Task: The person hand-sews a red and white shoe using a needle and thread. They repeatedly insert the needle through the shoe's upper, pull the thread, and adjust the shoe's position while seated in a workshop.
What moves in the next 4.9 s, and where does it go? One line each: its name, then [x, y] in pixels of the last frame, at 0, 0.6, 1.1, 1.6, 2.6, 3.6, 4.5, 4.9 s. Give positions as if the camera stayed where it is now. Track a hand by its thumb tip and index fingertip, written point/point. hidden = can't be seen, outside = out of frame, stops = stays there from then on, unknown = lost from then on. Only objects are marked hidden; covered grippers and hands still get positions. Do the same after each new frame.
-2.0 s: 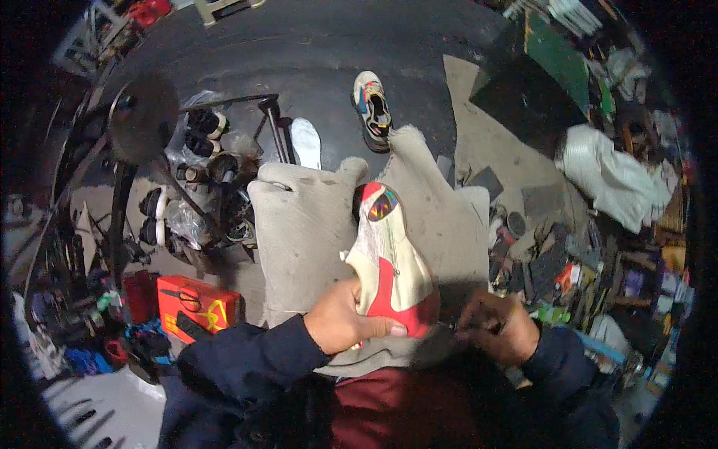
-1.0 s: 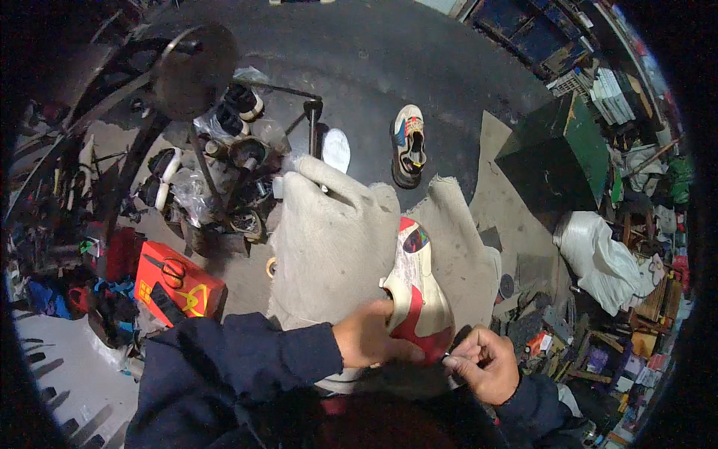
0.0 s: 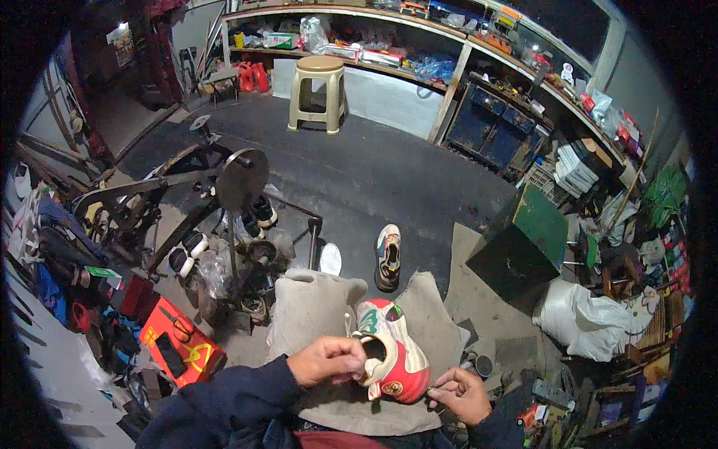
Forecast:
sewing awl needle: [439, 392] [438, 382] [436, 383] [435, 390] [448, 403] [426, 386] [421, 392] [414, 403]
tan sewing thread: hidden hidden hidden hidden [431, 394] [342, 350] [415, 386] [412, 388]
left hand: [362, 368]/[362, 372] [387, 366]/[402, 364] [379, 369]/[385, 369] [376, 375]/[372, 376] [387, 376]/[385, 370] [304, 313]/[308, 333] [384, 396]/[389, 389] [396, 398]/[414, 388]
right hand: [433, 394]/[438, 387] [430, 386]/[434, 382] [426, 389]/[434, 383] [414, 402]/[434, 383] [457, 412]/[449, 384] [385, 396]/[417, 390] [417, 392]/[429, 375] [412, 406]/[413, 388]

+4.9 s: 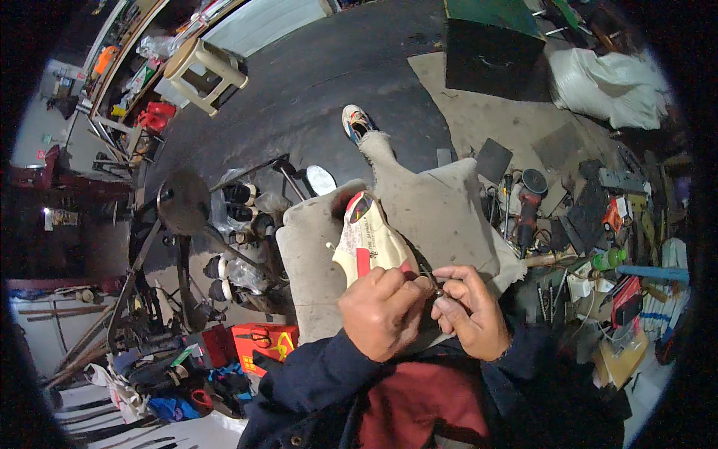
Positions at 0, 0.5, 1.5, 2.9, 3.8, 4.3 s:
red and white sneaker: [371, 242] [375, 243] [373, 238] [372, 257] [371, 256] [379, 257]
sewing awl needle: [444, 295] [441, 306] [554, 219] [434, 292] [426, 286] [456, 264]
tan sewing thread: [430, 281] [422, 279] [478, 250] [420, 291] [412, 285] hidden
left hand: [418, 303]/[427, 284] [406, 302]/[414, 289] [399, 285]/[401, 277] [212, 277]/[222, 285] [221, 292]/[232, 298] [380, 323]/[354, 293]
right hand: [442, 302]/[437, 277] [440, 316]/[434, 293] [579, 198]/[568, 195] [399, 313]/[431, 298] [402, 303]/[428, 293] [428, 274]/[441, 282]

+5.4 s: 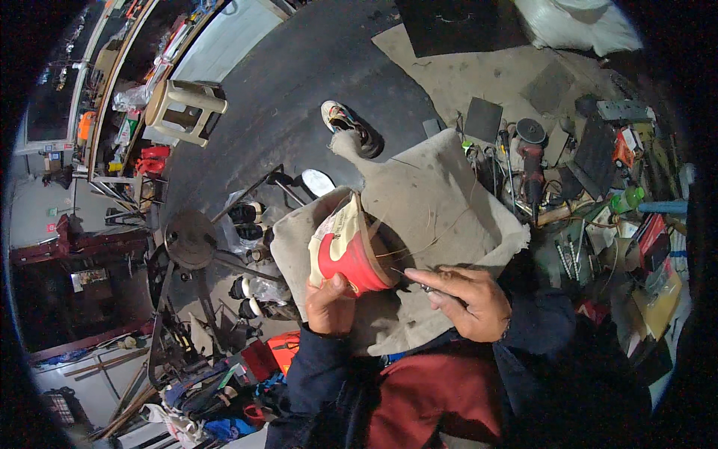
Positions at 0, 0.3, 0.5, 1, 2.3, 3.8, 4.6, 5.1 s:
red and white sneaker: [349, 247] [350, 247] [351, 248] [349, 249] [366, 242] [385, 236] [385, 232] [388, 230]
sewing awl needle: [426, 287] [421, 289] [421, 286] [399, 267] [447, 267] [463, 231] [460, 222] [455, 218]
tan sewing thread: [395, 249] [395, 249] [395, 249] [395, 249] hidden [315, 303] hidden hidden
left hand: [341, 276]/[338, 234] [341, 276]/[338, 237] [351, 287]/[341, 236] [371, 291]/[364, 249] [394, 292]/[391, 261] [383, 265]/[389, 258] [391, 251]/[400, 236] [402, 248]/[408, 222]
right hand: [433, 299]/[412, 270] [429, 298]/[405, 271] [430, 294]/[406, 271] [413, 275]/[391, 269] [451, 272]/[448, 269] [463, 236]/[466, 225] [457, 233]/[458, 217] [452, 230]/[453, 218]

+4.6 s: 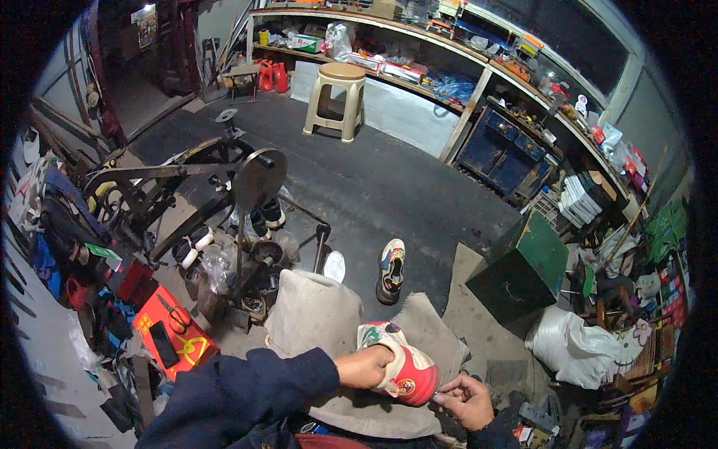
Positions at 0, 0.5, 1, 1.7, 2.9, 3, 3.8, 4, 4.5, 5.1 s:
red and white sneaker: [401, 363] [399, 362] [397, 361] [398, 363] [397, 364] [399, 365] [384, 362] [382, 358] [391, 357] [393, 350]
sewing awl needle: [444, 394] [443, 390] [442, 393] [436, 395] [451, 402] [459, 407] [430, 390] [422, 389] [420, 394] [419, 400]
tan sewing thread: hidden hidden hidden hidden [437, 393] [442, 396] [367, 353] [350, 345] [434, 369] [427, 382]
left hand: [393, 374]/[404, 372] [397, 379]/[415, 370] [384, 385]/[393, 379] [384, 382]/[392, 376] [397, 358]/[399, 356] [398, 359]/[399, 357] [331, 318]/[331, 338] [300, 286]/[298, 304] [380, 391]/[388, 386] [394, 388]/[407, 383]
right hand: [438, 398]/[444, 391] [437, 394]/[441, 389] [430, 398]/[437, 393] [416, 405]/[440, 392] [466, 403]/[446, 402] [474, 414]/[457, 418] [386, 395]/[419, 388] [378, 394]/[416, 386] [407, 396]/[415, 391] [413, 404]/[418, 394]

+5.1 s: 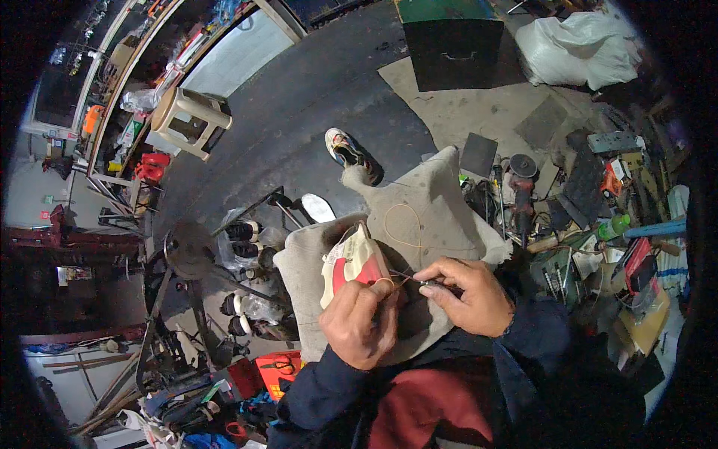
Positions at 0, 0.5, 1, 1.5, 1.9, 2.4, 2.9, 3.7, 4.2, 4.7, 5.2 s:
red and white sneaker: [355, 264] [354, 262] [359, 273] [352, 280] [354, 275] [351, 273] [355, 273] [370, 268] [348, 270] [347, 269] [356, 270]
sewing awl needle: [430, 283] [561, 192] [433, 270] [441, 232] [417, 285] [406, 295] [424, 283] [441, 253] [446, 256] [419, 298] [418, 288]
tan sewing thread: [402, 273] [442, 241] [403, 278] [273, 324] [284, 318] [401, 313] [281, 320] [344, 297] [401, 273] stops
left hand: [387, 297]/[387, 288] [378, 288]/[375, 283] [272, 324]/[300, 319] [201, 342]/[205, 338] [217, 316]/[227, 321] [248, 324]/[253, 330] [260, 323]/[260, 326] [399, 288]/[386, 258] [344, 287]/[340, 251] [341, 289]/[335, 254] [375, 306]/[349, 253]
right hand: [426, 293]/[423, 277] [590, 155]/[568, 142] [422, 287]/[420, 269] [421, 255]/[419, 261] [385, 314]/[416, 294] [381, 315]/[404, 300] [393, 307]/[421, 294] [421, 260]/[437, 272] [455, 261]/[439, 233] [426, 310]/[402, 284] [439, 295]/[414, 284]

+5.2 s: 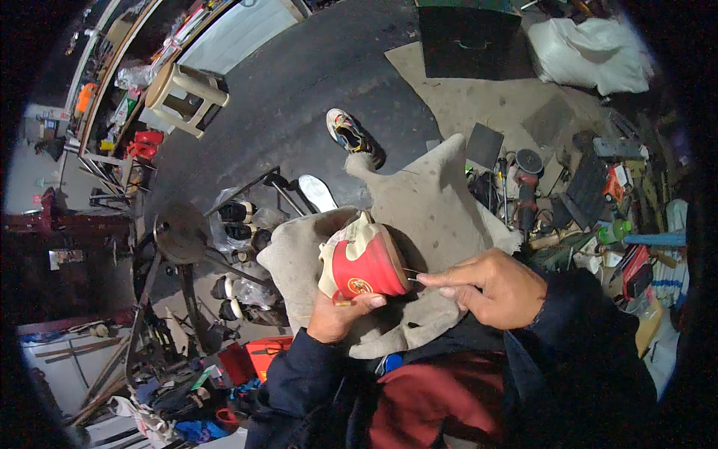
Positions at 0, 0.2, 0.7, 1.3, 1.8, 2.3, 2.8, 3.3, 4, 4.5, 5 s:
red and white sneaker: [362, 260] [361, 259] [357, 252] [357, 251] [327, 249] [343, 265] [370, 273] [390, 255] [369, 269] [369, 263] [365, 263]
sewing awl needle: [430, 283] [421, 278] [413, 274] [457, 281] [426, 272] [449, 265] [486, 254] [482, 251] [476, 245] [465, 243] [464, 243]
tan sewing thread: [413, 271] [413, 271] hidden hidden hidden hidden hidden [346, 284] [324, 290] [327, 287] [328, 282]
left hand: [381, 299]/[355, 242] [384, 300]/[359, 239] [377, 298]/[372, 252] [392, 288]/[392, 259] [384, 284]/[386, 261] [392, 280]/[394, 263] [381, 279]/[397, 271] [339, 301]/[332, 296] [422, 288]/[415, 255] [417, 278]/[412, 251] [420, 281]/[416, 261]
right hand: [451, 291]/[425, 278] [440, 287]/[420, 281] [409, 284]/[402, 275] [446, 284]/[445, 275] [423, 269]/[428, 266] [447, 265]/[453, 258] [486, 258]/[488, 250] [480, 255]/[487, 244] [471, 254]/[477, 239] [460, 251]/[467, 238] [460, 249]/[468, 234]

